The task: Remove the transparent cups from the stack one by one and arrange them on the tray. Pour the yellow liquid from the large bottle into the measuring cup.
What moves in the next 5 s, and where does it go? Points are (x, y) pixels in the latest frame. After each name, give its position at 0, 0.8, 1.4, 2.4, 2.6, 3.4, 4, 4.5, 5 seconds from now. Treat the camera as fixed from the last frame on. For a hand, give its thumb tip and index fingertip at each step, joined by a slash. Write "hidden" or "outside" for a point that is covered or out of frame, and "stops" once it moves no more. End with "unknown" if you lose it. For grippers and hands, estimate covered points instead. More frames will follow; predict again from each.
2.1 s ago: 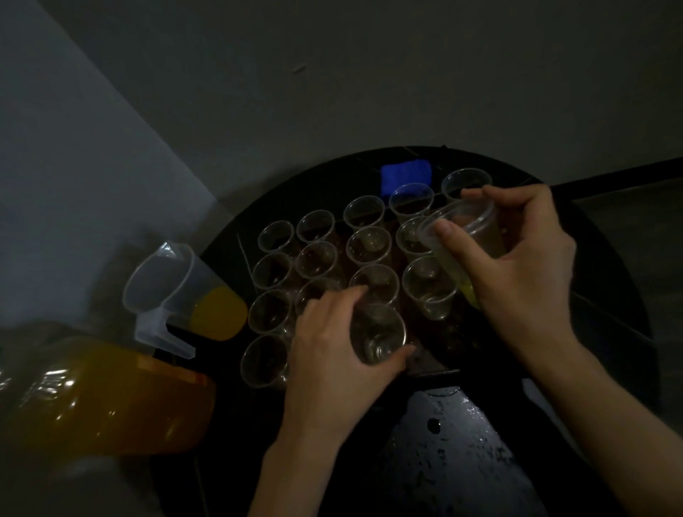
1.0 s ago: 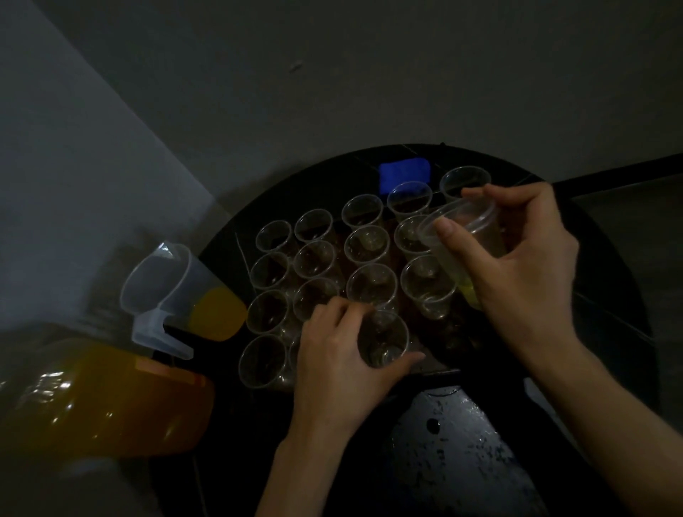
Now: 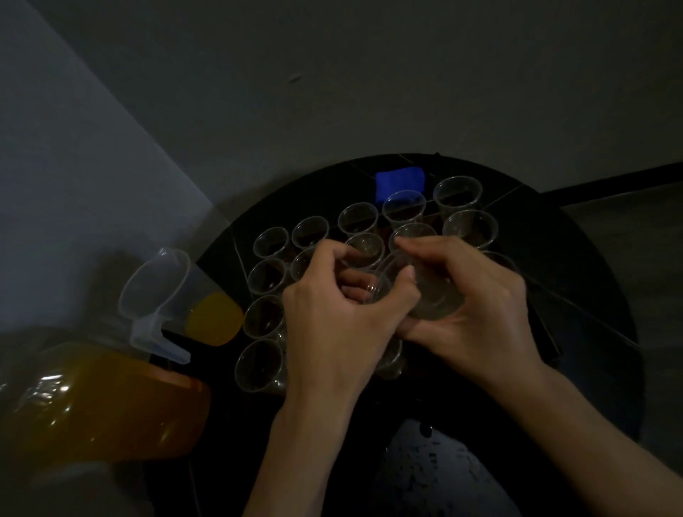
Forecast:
transparent plastic cup: (410, 288) (406, 292) (432, 331) (437, 341) (442, 342) (437, 341) (425, 351) (416, 359) (416, 359)
transparent plastic cup: (427, 288) (526, 279) (543, 307) (514, 331) (514, 330) (510, 330) (497, 330) stops
left hand: (415, 273)/(380, 257) (427, 294)/(366, 244) (470, 348)/(418, 284) (477, 358)/(435, 295) (477, 361)/(437, 303) (453, 338)/(421, 300) (422, 369)/(394, 257) outside/(38, 282) unknown
right hand: (384, 302)/(403, 241) (501, 277)/(544, 205) (529, 340)/(553, 245) (497, 372)/(516, 272) (496, 370)/(518, 269) (502, 357)/(536, 264) (424, 332)/(438, 228) outside/(16, 236) outside

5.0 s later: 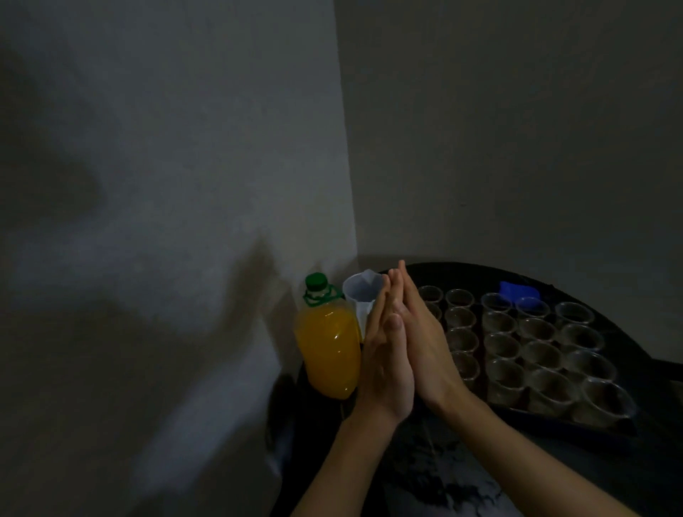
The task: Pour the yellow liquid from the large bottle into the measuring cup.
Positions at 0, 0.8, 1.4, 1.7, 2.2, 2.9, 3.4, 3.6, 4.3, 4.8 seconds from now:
green bottle cap: (316, 281) (316, 281) (314, 277) (315, 276) (316, 275) (316, 275) (363, 306) (375, 383) (384, 410) (385, 413)
left hand: (402, 304)/(393, 274) (336, 328)/(284, 297) (353, 350)/(295, 306) (352, 352)/(296, 309) (351, 351)/(299, 307) (352, 353)/(298, 308) (352, 358)/(298, 312) (351, 356)/(296, 311) (351, 357)/(297, 309) (356, 354)/(293, 311)
right hand: (395, 307)/(391, 271) (307, 287)/(313, 264) (301, 284)/(314, 268) (303, 284)/(311, 271) (301, 278)/(318, 267) (306, 282)/(311, 267) (348, 313)/(365, 292) (365, 392)/(373, 365) (374, 421)/(384, 394) (341, 301)/(348, 275)

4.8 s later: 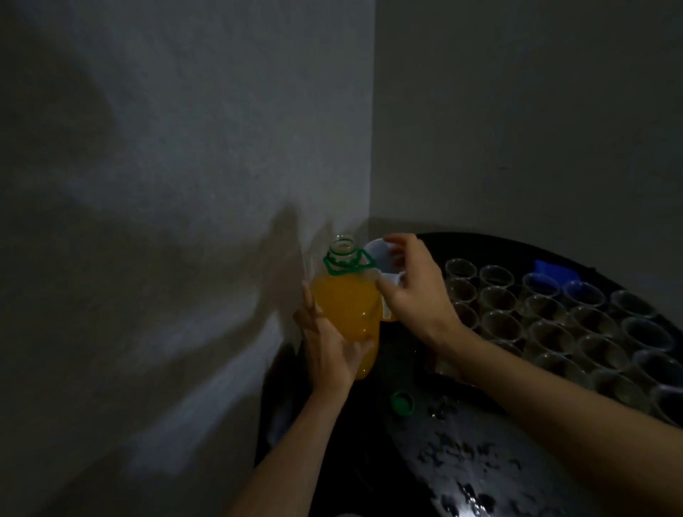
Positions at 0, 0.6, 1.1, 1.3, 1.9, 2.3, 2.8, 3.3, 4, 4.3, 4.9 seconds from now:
large bottle of yellow liquid: (347, 309) (346, 309) (345, 298) (347, 290) (339, 297) (331, 298) (327, 298) (320, 299) (319, 294) (317, 294) (314, 290)
left hand: (379, 337)/(304, 280) (372, 329)/(317, 312) (355, 324)/(309, 284) (354, 312)/(317, 271) (351, 311)/(320, 270) (344, 310)/(316, 270) (349, 310)/(323, 269) (338, 309)/(315, 264) (332, 299)/(314, 263) (331, 299)/(312, 254) (332, 296)/(309, 256)
right hand: (371, 273)/(382, 239) (338, 256)/(330, 252) (376, 207)/(366, 204) (390, 193)/(382, 193) (387, 210)/(380, 207) (385, 220)/(377, 216) (389, 228)/(380, 225) (384, 232)/(377, 231) (386, 230)/(380, 227) (385, 229)/(379, 226) (384, 225)/(378, 220)

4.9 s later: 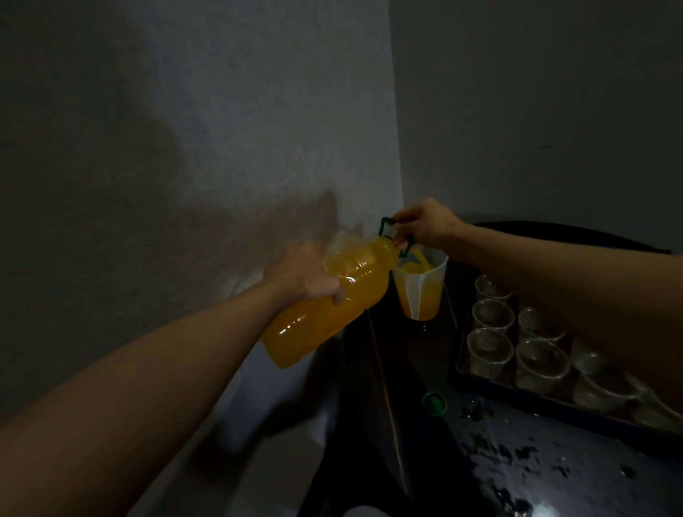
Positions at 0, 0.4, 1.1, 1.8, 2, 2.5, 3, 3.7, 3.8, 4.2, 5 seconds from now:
large bottle of yellow liquid: (332, 296) (332, 294) (328, 292) (327, 292) (330, 291) (345, 292) (367, 292) (372, 320) (371, 320) (369, 326) (366, 328)
left hand: (347, 301)/(327, 264) (351, 302)/(330, 261) (348, 295)/(327, 254) (346, 296)/(323, 252) (348, 296)/(326, 249) (367, 302)/(337, 253) (384, 307)/(338, 261) (399, 338)/(328, 315) (402, 335)/(331, 316) (397, 348)/(335, 321) (400, 304)/(328, 273)
right hand: (399, 227)/(394, 222) (401, 223)/(396, 218) (402, 226)/(396, 216) (403, 225)/(396, 215) (405, 224)/(398, 214) (410, 218)/(401, 202) (397, 208)/(384, 200) (384, 280)/(352, 262) (380, 281)/(350, 265) (376, 306)/(352, 284) (413, 371)/(414, 342)

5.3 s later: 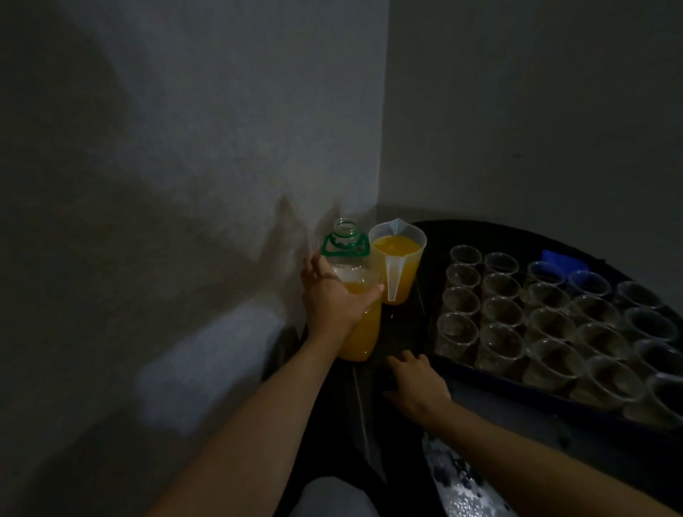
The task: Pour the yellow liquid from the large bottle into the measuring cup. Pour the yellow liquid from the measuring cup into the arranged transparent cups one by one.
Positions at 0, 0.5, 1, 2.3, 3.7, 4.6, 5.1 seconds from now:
green bottle cap: hidden (388, 306) (341, 209) (347, 220) stops
left hand: (380, 286)/(315, 252) (379, 283)/(309, 252) (378, 281)/(305, 251) (380, 282)/(317, 251) (385, 287)/(319, 251) (375, 302)/(302, 265) (418, 342)/(401, 305)
right hand: (387, 390)/(388, 360) (382, 312)/(396, 294) (335, 217)/(337, 185) (330, 221)/(349, 214) (322, 210)/(367, 230) (394, 247)/(397, 268) (405, 252)/(392, 268)

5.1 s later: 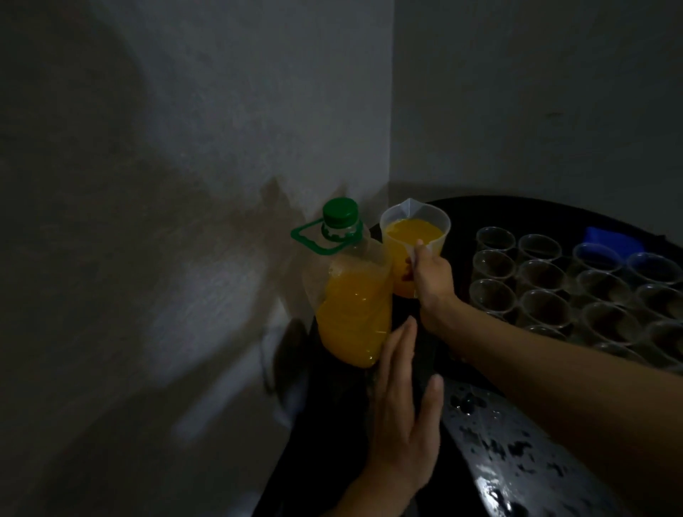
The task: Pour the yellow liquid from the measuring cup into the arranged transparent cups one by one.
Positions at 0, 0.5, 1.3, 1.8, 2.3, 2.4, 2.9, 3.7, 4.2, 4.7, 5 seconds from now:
clear plastic measuring cup: (413, 245) (417, 239) (467, 190) (662, 170) outside outside (648, 176) (612, 200) (608, 202) stops
left hand: (443, 369)/(419, 316) (421, 259)/(393, 246) (417, 171)/(428, 176) (568, 150)/(598, 151) (622, 179)/(623, 167) (615, 186)/(612, 170) (622, 210)/(604, 166) (607, 228)/(580, 189) (606, 232)/(577, 194) (605, 232)/(575, 193) (606, 231)/(572, 196)
right hand: (422, 242)/(406, 262) (433, 232)/(419, 250) (511, 152)/(503, 174) outside outside outside outside (681, 146)/outside (675, 147)/(680, 166) (666, 143)/(668, 155) (661, 144)/(664, 159)

